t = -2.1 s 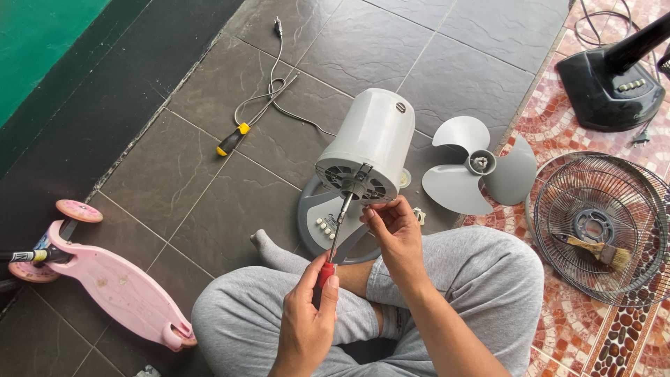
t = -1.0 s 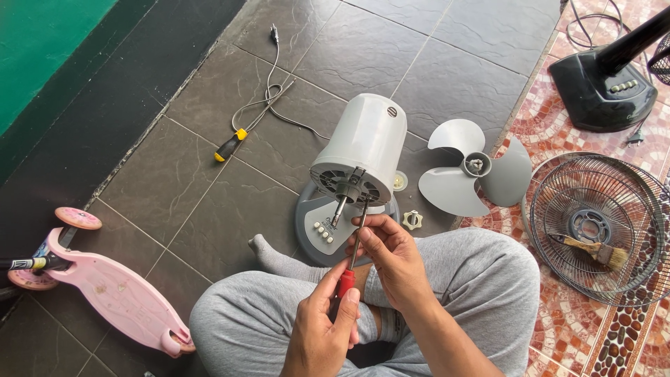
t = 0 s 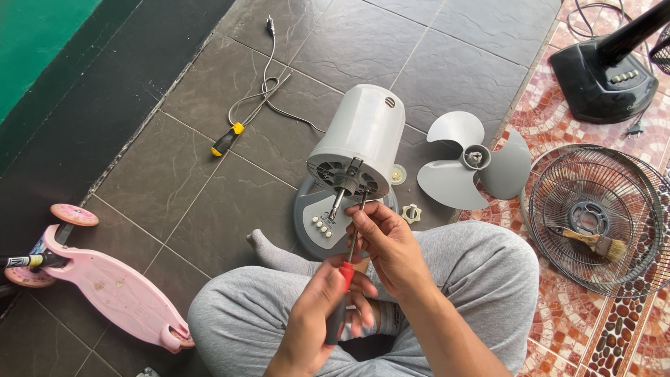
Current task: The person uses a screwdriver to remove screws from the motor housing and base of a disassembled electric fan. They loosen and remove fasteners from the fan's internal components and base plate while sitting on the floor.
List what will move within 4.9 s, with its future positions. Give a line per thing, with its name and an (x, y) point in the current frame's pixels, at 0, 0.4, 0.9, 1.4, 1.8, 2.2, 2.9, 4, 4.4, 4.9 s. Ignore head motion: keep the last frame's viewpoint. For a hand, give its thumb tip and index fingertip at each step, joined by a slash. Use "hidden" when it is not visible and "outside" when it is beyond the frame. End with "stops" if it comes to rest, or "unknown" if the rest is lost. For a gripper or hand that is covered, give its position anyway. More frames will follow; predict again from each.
red and black screwdriver: (347, 269) (343, 269) (341, 270) (345, 272) (346, 271) (351, 276) (349, 262) (347, 263) (349, 264) (348, 253)
left hand: (331, 274)/(358, 263) (337, 282)/(349, 270) (318, 282)/(351, 282) (324, 284)/(353, 273) (341, 295)/(350, 277) (361, 304)/(359, 283) (365, 272)/(359, 263) (346, 275)/(350, 260) (344, 275)/(361, 258) (353, 261)/(354, 242)
right hand: (360, 215)/(349, 213) (357, 216)/(357, 217) (363, 216)/(350, 213) (366, 216)/(358, 216) (364, 217)/(356, 223) (353, 233)/(359, 236) (344, 241)/(333, 231) (366, 229)/(354, 226) (370, 227)/(359, 223) (351, 248)/(344, 241)

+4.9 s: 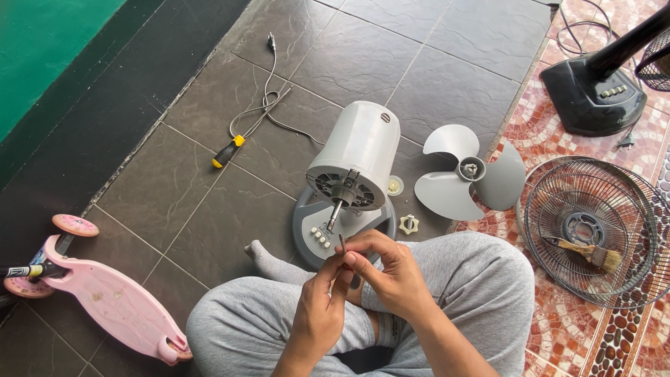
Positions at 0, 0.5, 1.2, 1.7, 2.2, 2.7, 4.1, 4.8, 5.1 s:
red and black screwdriver: (344, 262) (347, 267) (348, 275) (347, 280) (326, 272) (319, 278) (342, 279) stops
left hand: (350, 270)/(351, 251) (349, 292)/(343, 264) (346, 304)/(341, 275) (349, 300)/(344, 279) (324, 280)/(320, 264) (322, 278)/(316, 274) (343, 318)/(331, 282) (316, 299)/(341, 291) (336, 313)/(331, 288)
right hand: (347, 256)/(341, 250) (359, 243)/(360, 241) (382, 218)/(383, 208) (373, 240)/(371, 227) (335, 268)/(324, 254) (316, 283)/(312, 260) (364, 225)/(346, 220) (359, 234)/(346, 228) (354, 246)/(345, 239)

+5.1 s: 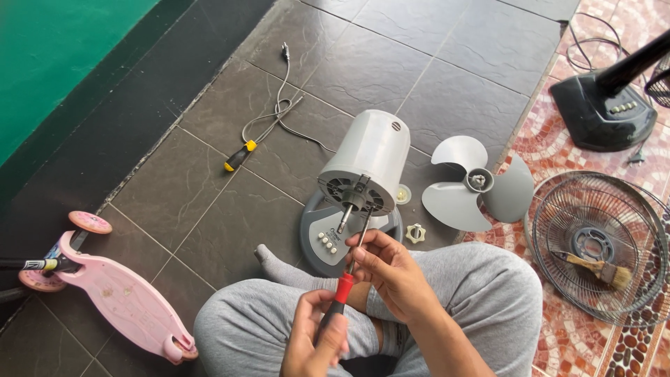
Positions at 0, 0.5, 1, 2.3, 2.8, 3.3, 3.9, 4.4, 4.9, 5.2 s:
red and black screwdriver: (347, 279) (353, 278) (366, 280) (330, 286) (326, 284) stops
left hand: (340, 316)/(336, 292) (355, 315)/(355, 296) (384, 323)/(373, 290) (329, 329)/(310, 323) (328, 331)/(308, 322) (321, 326)/(301, 315) (324, 328)/(304, 316) stops
right hand: (360, 250)/(351, 243) (359, 250)/(361, 247) (350, 257)/(368, 256) (353, 238)/(333, 236) (349, 235)/(329, 234) stops

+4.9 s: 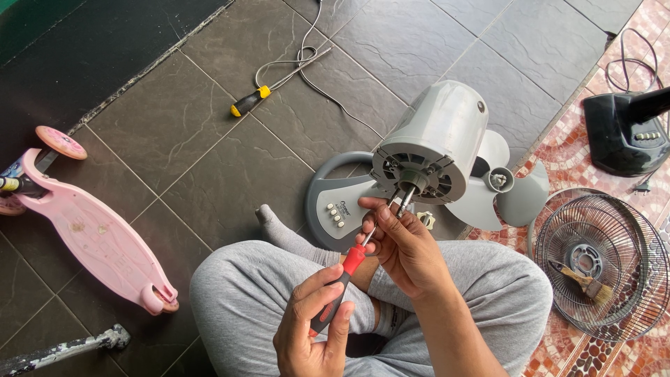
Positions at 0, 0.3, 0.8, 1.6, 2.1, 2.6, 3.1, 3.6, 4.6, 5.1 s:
red and black screwdriver: (355, 258) (354, 257) (352, 255) (351, 254) (351, 253) (349, 255) (350, 254) (346, 251) stops
left hand: (352, 304)/(336, 285) (352, 306)/(338, 288) (344, 298)/(322, 264) (304, 273)/(343, 279) (328, 298)/(338, 273) (325, 288)/(338, 269) (318, 270)/(341, 273) (307, 269)/(340, 280) (314, 270)/(326, 246) (311, 268)/(317, 242)
right hand: (387, 209)/(362, 203) (387, 209)/(361, 203) (383, 217)/(361, 201) (374, 243)/(354, 215) (360, 251)/(349, 219) (356, 248)/(343, 229) (362, 263)/(347, 240) (352, 252)/(349, 243) (358, 257)/(340, 224) (357, 256)/(344, 228)

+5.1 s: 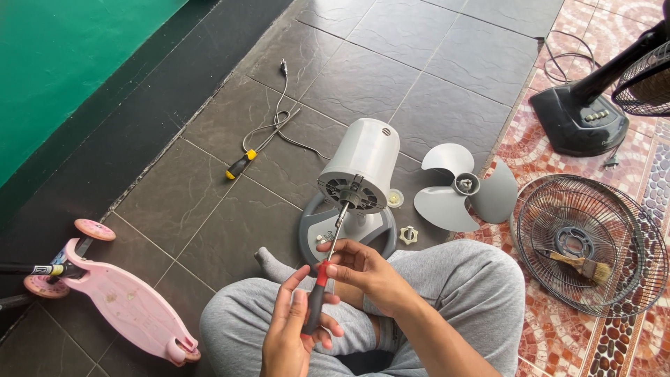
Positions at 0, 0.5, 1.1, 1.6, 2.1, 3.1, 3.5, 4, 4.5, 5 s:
red and black screwdriver: (325, 271) (325, 270) (319, 288) (308, 267) (309, 264) (310, 259) (307, 258) (328, 292) (397, 246) (392, 243)
left hand: (299, 292)/(306, 271) (304, 295)/(319, 274) (308, 311)/(312, 290) (308, 289)/(293, 267) (308, 287)/(292, 264) (310, 283)/(293, 261) (312, 282)/(295, 260) (333, 312)/(318, 285) (349, 224)/(335, 233) (324, 218)/(336, 244)
right hand: (330, 270)/(322, 251) (329, 267)/(320, 249) (339, 260)/(325, 255) (336, 238)/(318, 228) (332, 232)/(316, 226) (330, 228)/(314, 223) (339, 219)/(321, 206) (344, 275)/(328, 269) (404, 246)/(389, 236) (399, 238)/(384, 228)

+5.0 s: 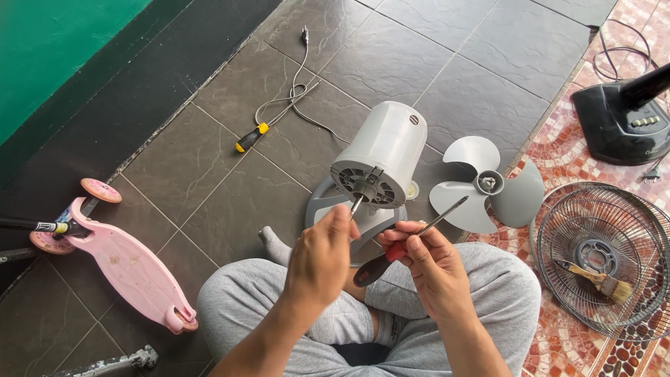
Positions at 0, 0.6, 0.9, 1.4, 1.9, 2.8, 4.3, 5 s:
left hand: (338, 211)/(348, 238) (350, 210)/(351, 227) (351, 206)/(363, 238) (328, 203)/(357, 227) (357, 214)/(347, 227) (347, 197)/(356, 238) (360, 207)/(352, 224) (347, 200)/(344, 220)

